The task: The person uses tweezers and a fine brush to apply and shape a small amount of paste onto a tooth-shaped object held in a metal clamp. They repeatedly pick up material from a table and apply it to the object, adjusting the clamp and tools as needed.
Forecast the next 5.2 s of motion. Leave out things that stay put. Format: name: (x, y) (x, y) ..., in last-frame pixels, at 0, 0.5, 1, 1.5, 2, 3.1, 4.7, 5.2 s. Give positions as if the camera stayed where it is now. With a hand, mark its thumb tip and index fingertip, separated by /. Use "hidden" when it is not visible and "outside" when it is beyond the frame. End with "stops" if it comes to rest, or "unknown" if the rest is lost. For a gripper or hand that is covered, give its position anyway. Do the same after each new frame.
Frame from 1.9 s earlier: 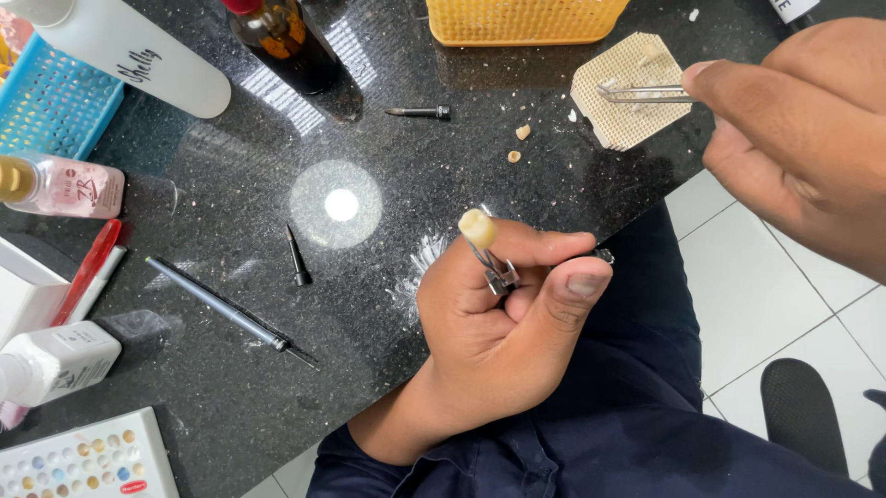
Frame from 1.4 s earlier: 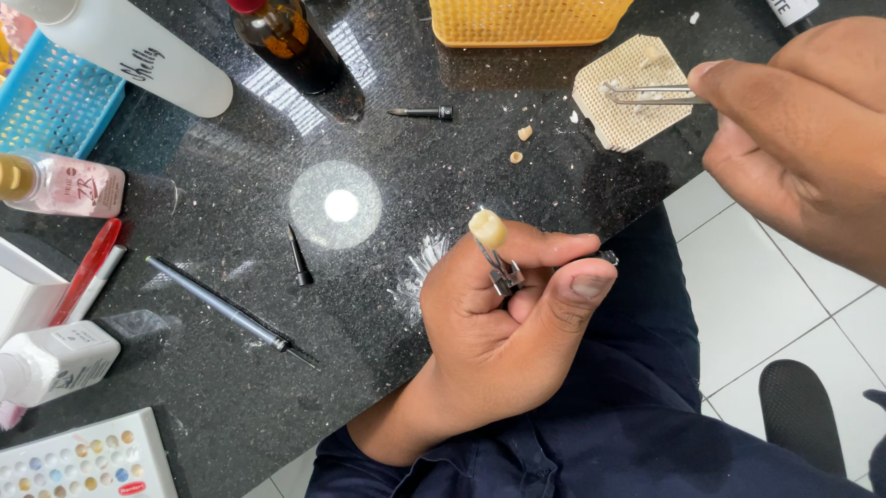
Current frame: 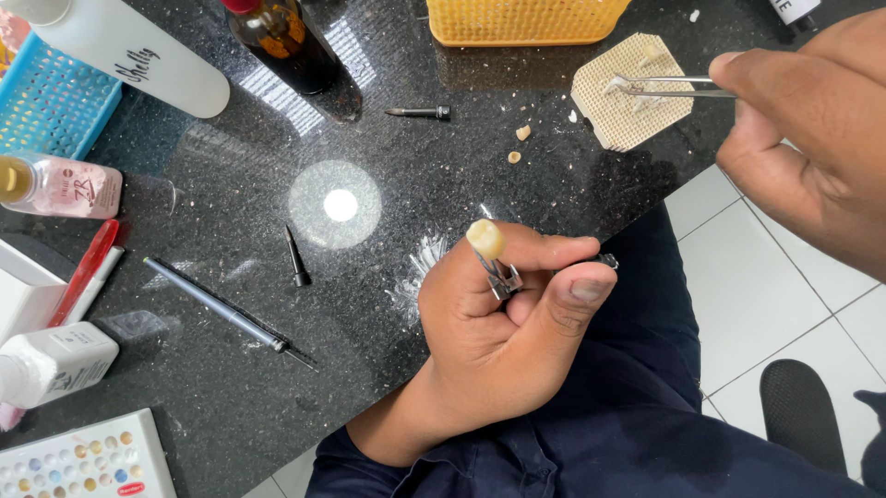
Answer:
metal clamp with tooth crown: (500, 277) (502, 281) (476, 303) (492, 318) outside outside outside outside
metal tweezers: (692, 86) (823, 19) (665, 49) (665, 49) (665, 49) (665, 49) hidden hidden
green and white paste syringe: (795, 10) (795, 10) (762, 9) (740, 9) outside outside hidden hidden
small black syringe cap: (606, 261) (607, 268) (601, 308) (624, 327) outside outside hidden hidden
fine grey-handled brush: (226, 310) (226, 310) (226, 310) (226, 310) (226, 310) (226, 310) (226, 310) (210, 292)
left hand: (600, 274)/(578, 268) (598, 280)/(578, 274) (584, 322)/(575, 302) (598, 348)/(592, 305) outside outside outside outside
right hand: (753, 101)/(729, 67) (744, 102)/(729, 65) (754, 108)/(757, 75) (739, 45)/(792, 28) outside outside outside (175, 322)/(233, 286)

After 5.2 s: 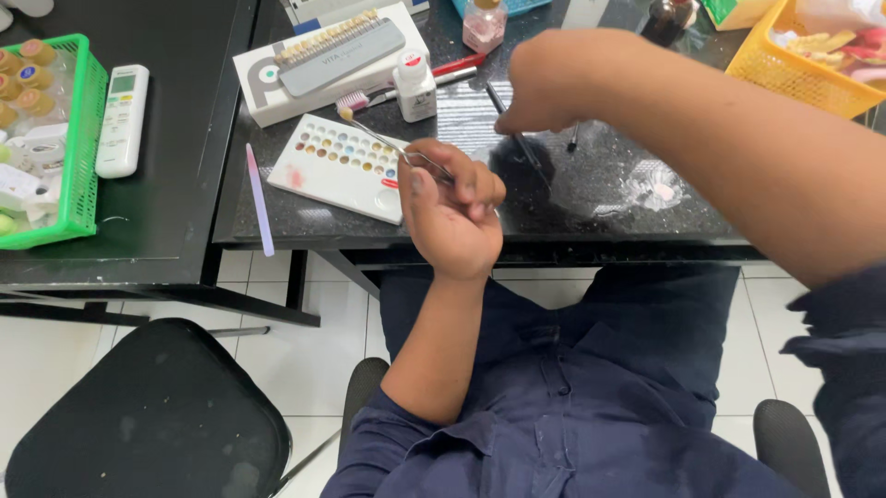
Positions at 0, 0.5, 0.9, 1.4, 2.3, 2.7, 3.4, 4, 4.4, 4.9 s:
metal clamp with tooth crown: (404, 155) (215, 300) (129, 367) (160, 329) (341, 240) (477, 157) (513, 173) (555, 122) (559, 35) (564, 46)
fine grey-handled brush: (518, 134) (551, 86) (413, 140) (437, 127) (641, 95) (651, 95) (731, 167) (770, 140) (749, 168) (734, 174)
white stain palette: (342, 169) (342, 169) (342, 182) (375, 179) (571, 131) (585, 129) (589, 136) stops
left hand: (412, 172)/(444, 158) (239, 315)/(281, 277) (145, 383)/(195, 339) (173, 343)/(230, 302) (349, 253)/(398, 239) (475, 171)/(502, 182) (526, 175)/(531, 192) (566, 130)/(571, 133) (572, 46)/(576, 49) (574, 61)/(580, 70)
right hand: (514, 126)/(566, 123) (518, 93)/(548, 102) (364, 264)/(388, 177) (415, 229)/(431, 148) (612, 174)/(636, 101) (637, 164)/(642, 78) (780, 174)/(752, 159) (793, 180)/(793, 193) (718, 160)/(733, 141) (689, 161)/(699, 146)

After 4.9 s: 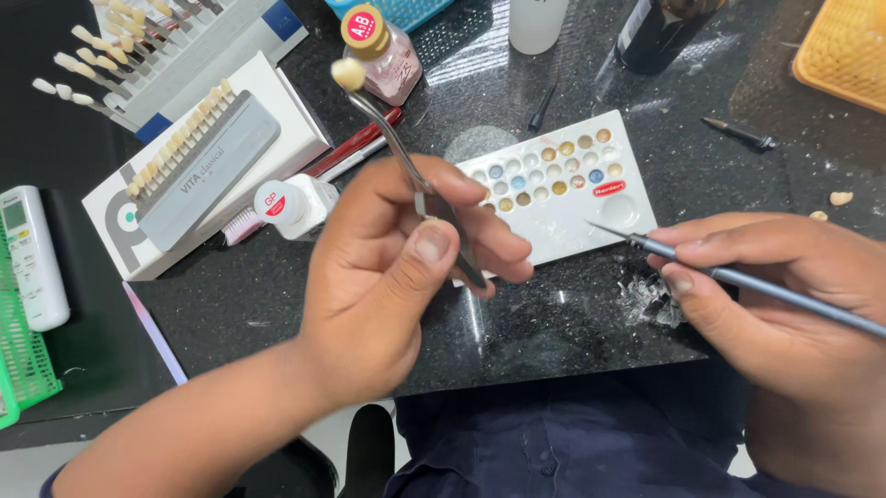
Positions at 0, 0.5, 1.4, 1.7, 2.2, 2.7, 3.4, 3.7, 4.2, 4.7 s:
metal clamp with tooth crown: (425, 198) (361, 215) (406, 230) (407, 235) (435, 241) (444, 251) (427, 258) (429, 259) (444, 253) (393, 269)
fine grey-handled brush: (755, 284) (738, 290) (703, 292) (707, 296) (812, 269) (734, 280) (729, 283) (728, 287) (775, 283) outside
left hand: (437, 239)/(466, 215) (385, 241)/(404, 197) (414, 248)/(439, 218) (412, 252)/(439, 223) (441, 263)/(467, 222) (447, 270)/(467, 239) (428, 276)/(455, 244) (430, 276)/(456, 244) (442, 268)/(467, 255) (390, 271)/(432, 277)
right hand: (679, 272)/(694, 253) (667, 277)/(678, 260) (649, 280)/(659, 264) (659, 291)/(667, 270) (753, 268)/(772, 245) (665, 265)/(688, 256) (672, 268)/(695, 258) (668, 274)/(691, 261) (723, 278)/(741, 259) outside

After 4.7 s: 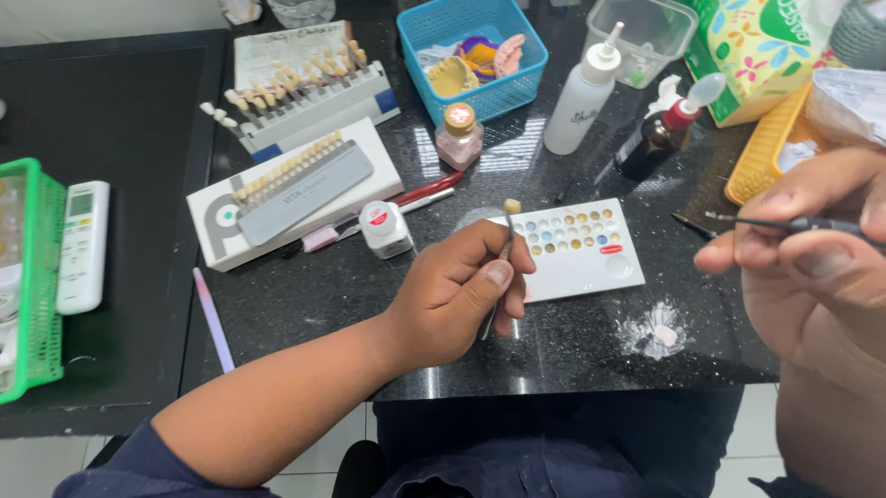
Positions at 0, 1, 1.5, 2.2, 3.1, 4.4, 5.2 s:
metal clamp with tooth crown: (503, 263) (506, 272) (533, 285) (546, 295) (549, 301) (540, 280) (535, 277)
fine grey-handled brush: (831, 225) (665, 243) (651, 239) (660, 301) (661, 313) (677, 197) (719, 176)
left hand: (504, 262)/(526, 273) (506, 244)/(543, 260) (522, 261)/(552, 264) (536, 272)/(550, 299) (542, 275)/(552, 307) (531, 265)/(541, 291) (529, 256)/(534, 279)
right hand: (824, 244)/(845, 237) (617, 244)/(633, 208) (602, 243)/(624, 208) (606, 290)/(597, 278) (633, 325)/(615, 301) (636, 226)/(632, 208) (643, 213)/(648, 203)

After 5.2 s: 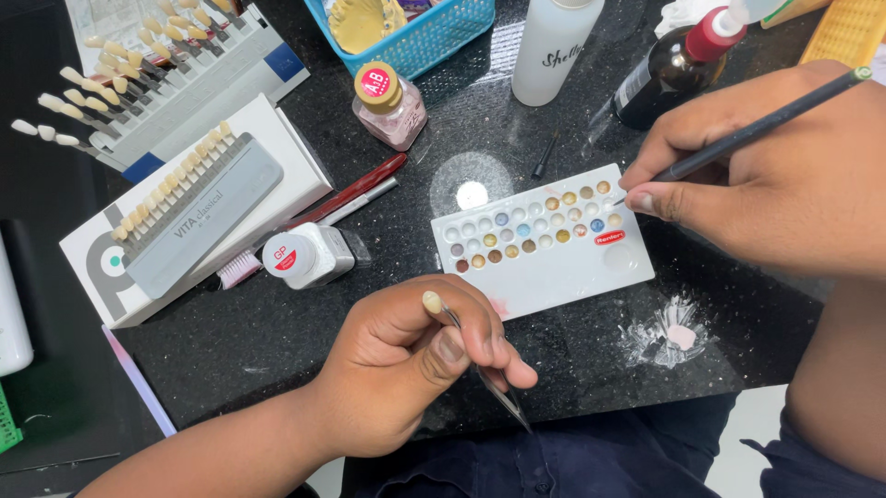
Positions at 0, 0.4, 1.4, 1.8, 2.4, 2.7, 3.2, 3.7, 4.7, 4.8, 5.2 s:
metal clamp with tooth crown: (473, 362) (469, 366) (495, 377) (498, 380) (501, 381) (500, 381) (500, 384) (509, 385) (506, 381) (500, 379) (496, 380)
fine grey-handled brush: (748, 136) (722, 130) (659, 264) (642, 366) (639, 376) (638, 378) (635, 389) (661, 357) (661, 349) (652, 367) (651, 374)
left hand: (458, 340)/(476, 355) (456, 340)/(476, 358) (474, 340)/(502, 370) (477, 345)/(509, 374) (481, 346)/(512, 377) (482, 349)/(513, 378) (488, 352)/(524, 366) (491, 358)/(527, 348) (486, 352)/(525, 350) (482, 350)/(519, 358) (481, 346)/(516, 364)
right hand: (634, 200)/(642, 181) (623, 201)/(637, 190) (620, 282)/(611, 244) (568, 344)/(584, 331) (561, 363)/(567, 339) (562, 367)/(568, 347) (557, 363)/(569, 362) (584, 343)/(569, 315) (596, 339)/(596, 315) (587, 343)/(607, 327) (601, 356)/(617, 343)

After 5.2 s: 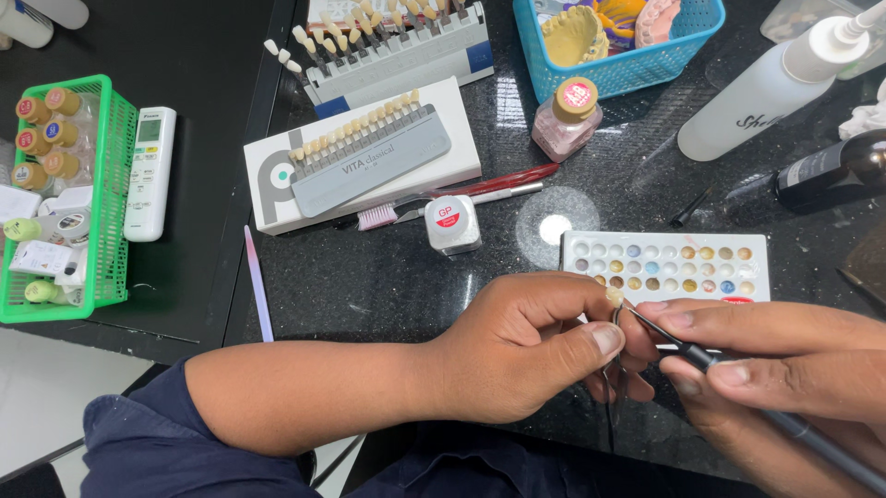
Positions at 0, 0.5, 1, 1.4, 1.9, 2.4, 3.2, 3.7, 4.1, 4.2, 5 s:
fine grey-handled brush: (768, 411) (774, 413) (771, 416) (764, 413) (776, 405) (776, 412) (780, 411) (782, 418) (786, 425) (788, 417) (767, 418)
left hand: (611, 331)/(630, 362) (615, 339)/(629, 375) (621, 344)/(623, 377) (617, 346)/(616, 376) (621, 344)/(630, 369) (622, 348)/(633, 371) (624, 349)/(630, 373) (627, 353)/(634, 373) (630, 357)/(635, 379) stops
right hand: (709, 384)/(745, 370) (685, 358)/(716, 335) (707, 393)/(659, 351) (738, 390)/(694, 353) (709, 360)/(725, 352) (682, 357)/(682, 333) (710, 380)/(732, 369) (704, 386)/(737, 378) (700, 388)/(720, 373) (701, 373)/(717, 364) (717, 394)/(740, 387)

